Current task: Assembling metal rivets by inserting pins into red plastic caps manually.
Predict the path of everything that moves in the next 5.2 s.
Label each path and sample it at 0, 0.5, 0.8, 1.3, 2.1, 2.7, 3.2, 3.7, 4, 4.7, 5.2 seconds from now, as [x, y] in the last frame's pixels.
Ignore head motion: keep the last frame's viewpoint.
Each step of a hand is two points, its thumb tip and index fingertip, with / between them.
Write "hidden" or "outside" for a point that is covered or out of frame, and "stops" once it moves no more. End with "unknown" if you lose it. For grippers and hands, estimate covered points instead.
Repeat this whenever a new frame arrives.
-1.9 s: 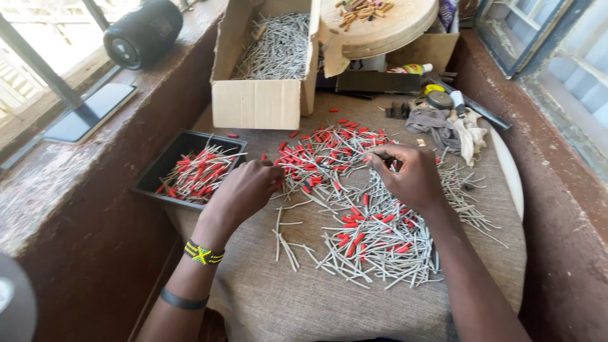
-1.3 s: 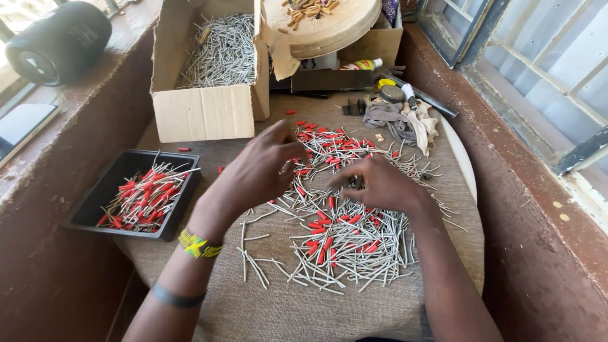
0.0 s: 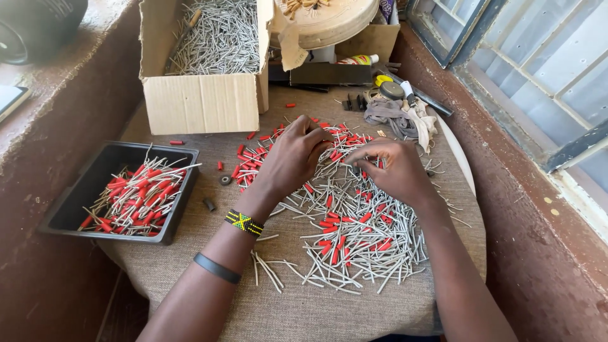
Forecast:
grey metal pin: hidden [335, 184] [345, 154] [347, 149] [350, 140] [349, 148] [350, 144] [355, 137] stops
left hand: [329, 145]/[330, 143] [331, 151]/[328, 149] [330, 153]/[328, 151] [329, 154]/[326, 152] [337, 138]/[343, 133] [341, 145]/[348, 138] [338, 142]/[343, 137] [338, 139]/[342, 134] [341, 138]/[342, 129] stops
right hand: [355, 164]/[344, 162] [347, 187]/[349, 184] [356, 167]/[349, 160] [344, 194]/[339, 183] [359, 142]/[348, 142] [355, 145]/[350, 158] [358, 142]/[350, 138] [362, 140]/[349, 128] [360, 142]/[348, 127] [354, 149]/[344, 131] [362, 142]/[350, 138]

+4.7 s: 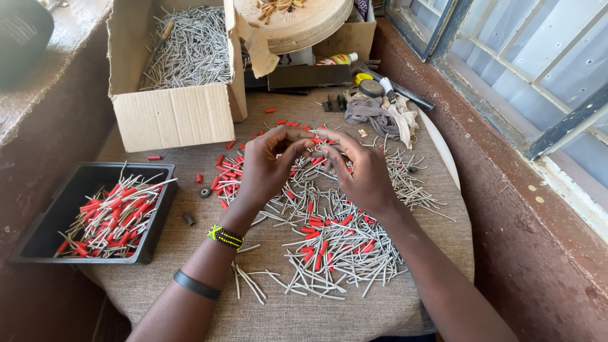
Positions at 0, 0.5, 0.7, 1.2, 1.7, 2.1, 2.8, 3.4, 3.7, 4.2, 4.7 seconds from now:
left hand: [310, 142]/[312, 135] [310, 142]/[311, 133] [304, 138]/[306, 129] [312, 144]/[313, 133] [315, 145]/[314, 135] [312, 147]/[315, 143] [314, 150]/[318, 148] [315, 147]/[318, 144] [312, 144]/[316, 135] [308, 137]/[315, 134] [311, 141]/[317, 140]
right hand: [325, 152]/[315, 135] [335, 144]/[323, 141] [345, 138]/[330, 121] [339, 136]/[335, 131] [335, 144]/[333, 137] [331, 149]/[324, 141] [334, 152]/[325, 145] [333, 146]/[325, 142] [337, 147]/[330, 140] [333, 142]/[336, 133] [335, 139]/[342, 133]

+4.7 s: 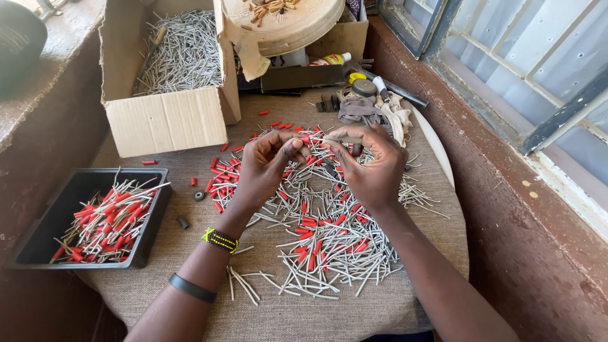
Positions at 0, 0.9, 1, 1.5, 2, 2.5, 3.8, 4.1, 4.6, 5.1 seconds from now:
red plastic cap: [305, 140] [309, 141] [305, 139] [308, 141] [280, 131] [108, 244] hidden hidden hidden hidden
grey metal pin: [319, 141] [320, 141] [318, 138] [319, 138] [293, 129] hidden hidden hidden hidden hidden
grey metal pin: hidden hidden hidden hidden hidden hidden hidden hidden [302, 171] [314, 155]
left hand: [301, 142]/[308, 140] [306, 147]/[309, 138] [306, 145]/[308, 136] [306, 145]/[308, 138] [282, 134]/[279, 128] [96, 248]/[106, 236] [207, 185]/[211, 181] [214, 186]/[217, 182] [277, 162]/[286, 158] [291, 163]/[291, 152]
right hand: [324, 140]/[330, 133] [322, 141]/[324, 135] [325, 138]/[324, 134] [324, 140]/[322, 139] [312, 142]/[313, 126] [311, 148]/[308, 147] [316, 160]/[313, 154] [318, 188]/[299, 170] [316, 172]/[312, 169] [323, 160]/[319, 155]

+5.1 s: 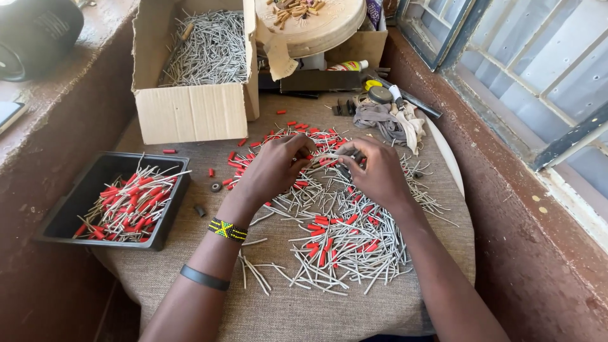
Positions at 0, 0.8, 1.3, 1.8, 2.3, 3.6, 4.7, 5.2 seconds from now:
red plastic cap: [310, 157] [312, 151] [311, 146] [318, 154] [313, 148] [314, 141] hidden hidden
grey metal pin: [333, 156] [332, 152] [334, 144] [332, 149] [328, 151] [330, 145] [293, 130] hidden
left hand: [309, 162]/[311, 152] [310, 156]/[311, 149] [307, 151]/[309, 138] [312, 158]/[317, 143] [311, 147]/[307, 128] [318, 145]/[322, 139] [279, 149]/[278, 149] [129, 206]/[112, 189]
right hand: [341, 162]/[337, 157] [343, 157]/[341, 151] [347, 142]/[344, 138] [345, 146]/[342, 141] [340, 153]/[336, 150] [339, 150]/[338, 145] [371, 130]/[370, 129] [355, 143]/[354, 141]

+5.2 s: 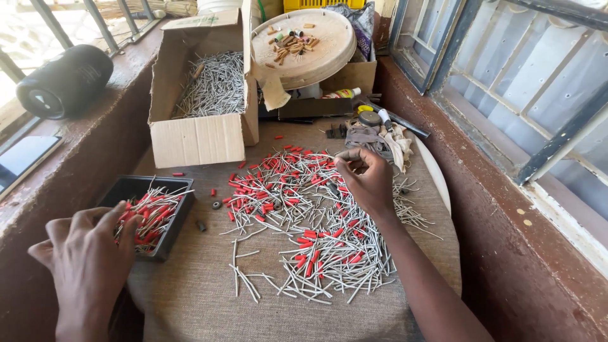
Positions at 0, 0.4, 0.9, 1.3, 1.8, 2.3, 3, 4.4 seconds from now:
grey metal pin: hidden hidden hidden [317, 164] [316, 167] [316, 173] [314, 178] [319, 166]
left hand: [139, 221]/[126, 206] [282, 195]/[288, 195] [304, 182]/[306, 183] [311, 171]/[318, 157] [314, 170]/[316, 163] [312, 157]/[307, 156] [313, 167]/[309, 163] [289, 184]/[290, 180]
right hand: [337, 162]/[337, 160] [330, 172]/[323, 159] [325, 189]/[320, 189] [329, 171]/[326, 167] [322, 173]/[322, 163] [320, 177]/[316, 169] [312, 185]/[311, 181] [326, 177]/[321, 167]

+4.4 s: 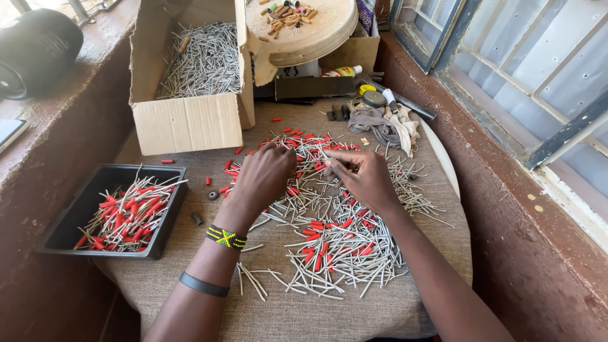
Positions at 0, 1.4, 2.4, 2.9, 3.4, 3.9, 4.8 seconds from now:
red plastic cap: hidden [313, 155] [320, 150] [309, 143] [315, 149] [317, 147] [321, 151]
grey metal pin: [323, 154] [328, 154] [328, 148] [326, 142] [329, 147] stops
left hand: [288, 173]/[289, 169] [313, 159]/[314, 153] [318, 156]/[321, 152] [306, 143]/[309, 138] [313, 153]/[313, 142] [315, 149]/[318, 140] [317, 153]/[324, 149]
right hand: [331, 166]/[325, 155] [333, 156]/[333, 150] [338, 156]/[329, 149] [346, 148]/[344, 136] [348, 146]/[341, 142] [351, 148]/[344, 144] [356, 144]/[347, 140]

